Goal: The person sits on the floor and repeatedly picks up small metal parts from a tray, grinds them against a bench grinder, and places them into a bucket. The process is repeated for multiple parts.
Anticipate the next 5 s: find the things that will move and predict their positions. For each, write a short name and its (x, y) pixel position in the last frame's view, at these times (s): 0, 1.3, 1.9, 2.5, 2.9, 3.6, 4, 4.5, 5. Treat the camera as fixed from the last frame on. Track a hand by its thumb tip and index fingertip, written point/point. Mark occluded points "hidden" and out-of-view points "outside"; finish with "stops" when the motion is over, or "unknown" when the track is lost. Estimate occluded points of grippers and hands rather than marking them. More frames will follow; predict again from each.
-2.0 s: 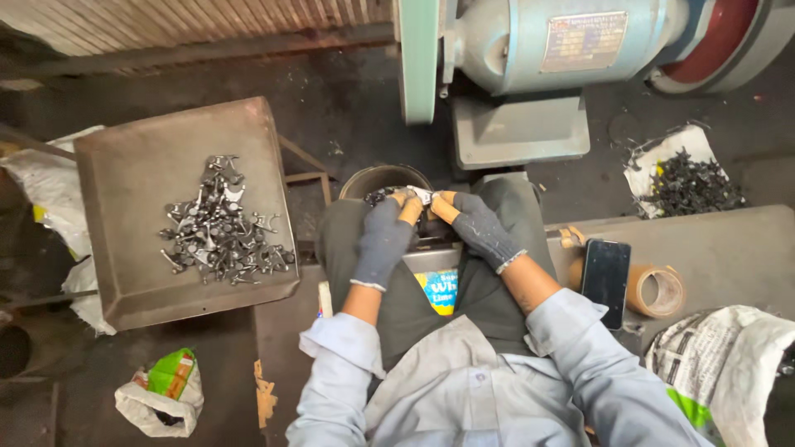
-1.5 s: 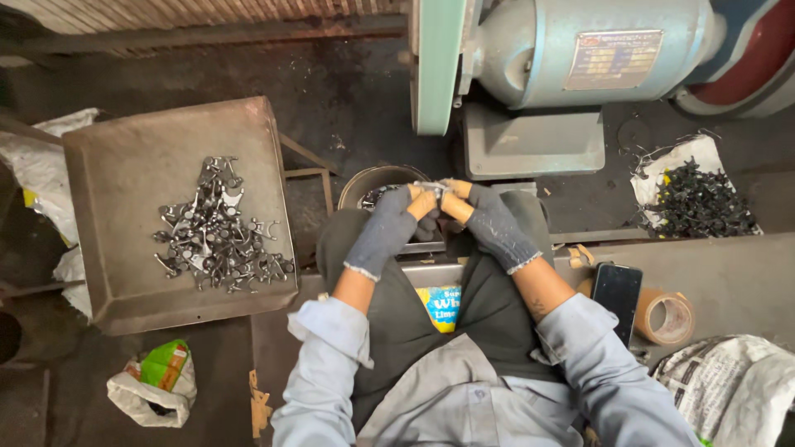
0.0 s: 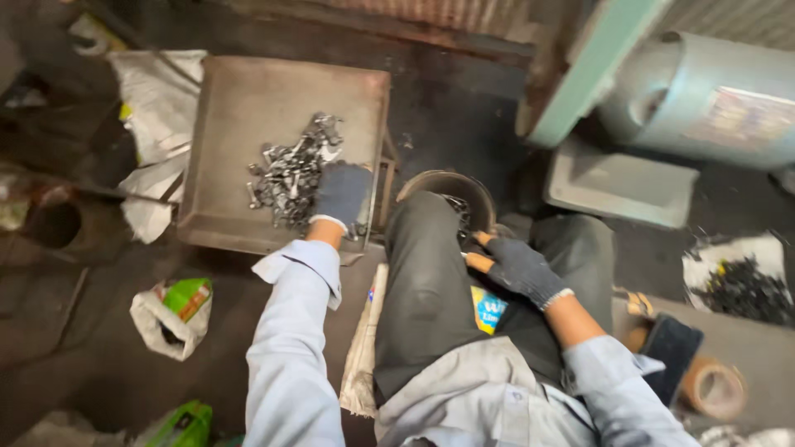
small metal lever part: hidden hidden hidden (519, 229) (524, 261) (527, 213) (520, 164) (527, 166) (542, 227)
left hand: (360, 181)/(359, 182) (518, 176)/(513, 177) (347, 187)/(350, 177) (511, 238)/(511, 216) (515, 265)/(519, 250) (526, 224)/(524, 232) (517, 173)/(518, 170) (524, 175)/(521, 176) (537, 235)/(541, 216)
right hand: (470, 259)/(479, 234) (533, 172)/(521, 180) (502, 231)/(509, 209) (519, 247)/(531, 218) (532, 275)/(542, 246) (546, 230)/(533, 222) (528, 165)/(516, 175) (538, 168)/(524, 177) (552, 232)/(557, 199)

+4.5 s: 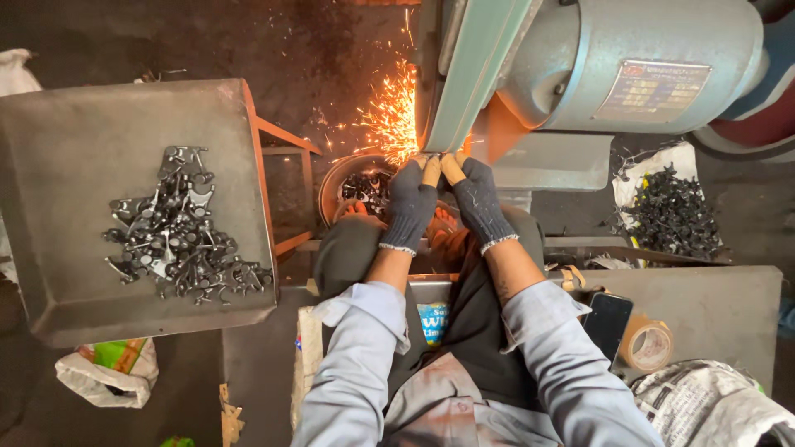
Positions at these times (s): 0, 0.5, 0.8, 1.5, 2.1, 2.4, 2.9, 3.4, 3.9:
small metal lever part: (435, 153) (454, 250) hidden hidden hidden hidden hidden hidden hidden
small metal lever part: hidden hidden hidden hidden (411, 223) (436, 235) (426, 150) (448, 148) hidden
left hand: (433, 163)/(432, 162) (450, 259)/(450, 240) (378, 244)/(357, 215) (253, 220)/(249, 211) (415, 240)/(406, 210) (436, 244)/(429, 234) (424, 157)/(428, 158) (450, 149)/(455, 145) (198, 243)/(196, 239)
right hand: (446, 156)/(434, 166) (465, 254)/(465, 213) (429, 234)/(441, 199) (396, 268)/(400, 232) (428, 232)/(419, 208) (446, 220)/(429, 230) (436, 154)/(424, 161) (461, 157)/(454, 156) (410, 262)/(414, 227)

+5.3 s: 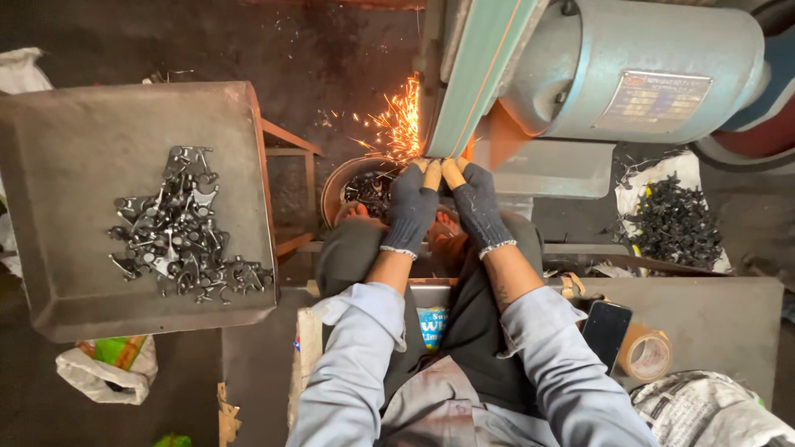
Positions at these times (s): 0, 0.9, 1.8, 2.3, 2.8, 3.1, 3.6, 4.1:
small metal lever part: hidden hidden (432, 231) (428, 156) (444, 153) hidden hidden hidden
left hand: (437, 166)/(429, 171) (219, 225)/(216, 223) (432, 245)/(424, 238) (427, 162)/(428, 162) (443, 160)/(443, 153) (385, 192)/(375, 175) (252, 238)/(253, 233) (429, 219)/(433, 220)
right hand: (446, 160)/(435, 168) (394, 283)/(397, 247) (447, 229)/(431, 232) (435, 159)/(426, 169) (454, 155)/(444, 164) (441, 189)/(453, 164) (392, 274)/(396, 242) (444, 214)/(428, 219)

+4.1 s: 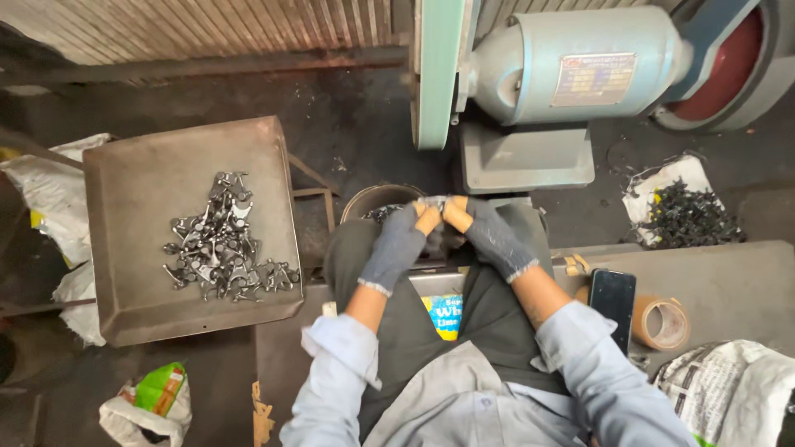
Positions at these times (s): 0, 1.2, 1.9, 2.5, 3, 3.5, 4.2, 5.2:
small metal lever part: hidden hidden (299, 250) (435, 212) (432, 160) (443, 154) hidden hidden
left hand: (434, 212)/(438, 216) (300, 237)/(297, 230) (307, 250)/(293, 234) (440, 220)/(444, 219) (425, 164)/(428, 164) (444, 158)/(449, 159) (291, 283)/(287, 263) (438, 237)/(433, 222)
right hand: (447, 206)/(434, 215) (433, 213)/(437, 194) (409, 268)/(407, 245) (454, 216)/(445, 206) (431, 158)/(427, 171) (447, 155)/(440, 167) (409, 266)/(412, 239) (450, 218)/(433, 218)

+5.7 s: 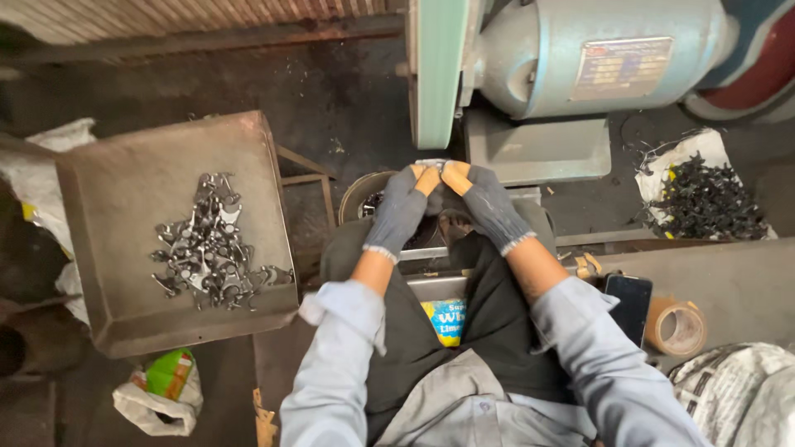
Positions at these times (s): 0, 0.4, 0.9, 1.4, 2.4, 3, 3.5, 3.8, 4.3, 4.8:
small metal lever part: hidden hidden hidden hidden hidden (392, 227) (441, 200) (426, 154) (436, 157) (459, 224)
left hand: (434, 171)/(440, 174) (428, 166)/(427, 168) (424, 174)/(416, 163) (283, 254)/(277, 250) (271, 238)/(270, 221) (386, 244)/(377, 220) (440, 214)/(446, 212) (424, 165)/(424, 158) (436, 165)/(432, 167) (455, 231)/(453, 207)
right hand: (449, 172)/(438, 174) (438, 158)/(431, 171) (447, 172)/(449, 156) (400, 280)/(403, 246) (405, 284)/(407, 252) (418, 258)/(403, 234) (455, 209)/(439, 201) (434, 151)/(424, 160) (445, 157)/(433, 164) (470, 230)/(468, 192)

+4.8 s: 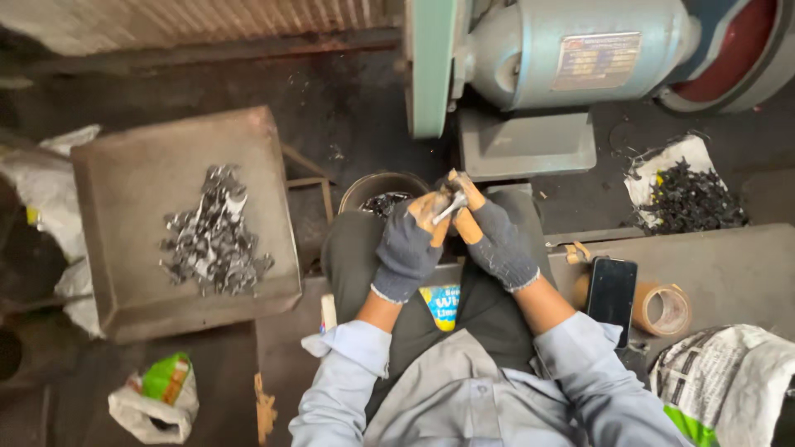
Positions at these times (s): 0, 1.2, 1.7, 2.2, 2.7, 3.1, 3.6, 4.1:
small metal lever part: hidden (440, 229) (420, 149) (434, 151) hidden hidden hidden hidden
small metal lever part: hidden hidden hidden hidden hidden hidden (429, 223) (426, 152)
left hand: (447, 213)/(445, 189) (447, 250)/(435, 227) (422, 152)/(428, 151) (437, 158)/(431, 166) (305, 232)/(295, 221) (242, 222)/(238, 221) (421, 236)/(418, 219) (427, 162)/(434, 168)
right hand: (462, 212)/(460, 177) (448, 214)/(433, 216) (430, 146)/(421, 158) (444, 147)/(434, 157) (441, 203)/(436, 206) (406, 251)/(410, 234) (441, 202)/(426, 202) (442, 159)/(429, 167)

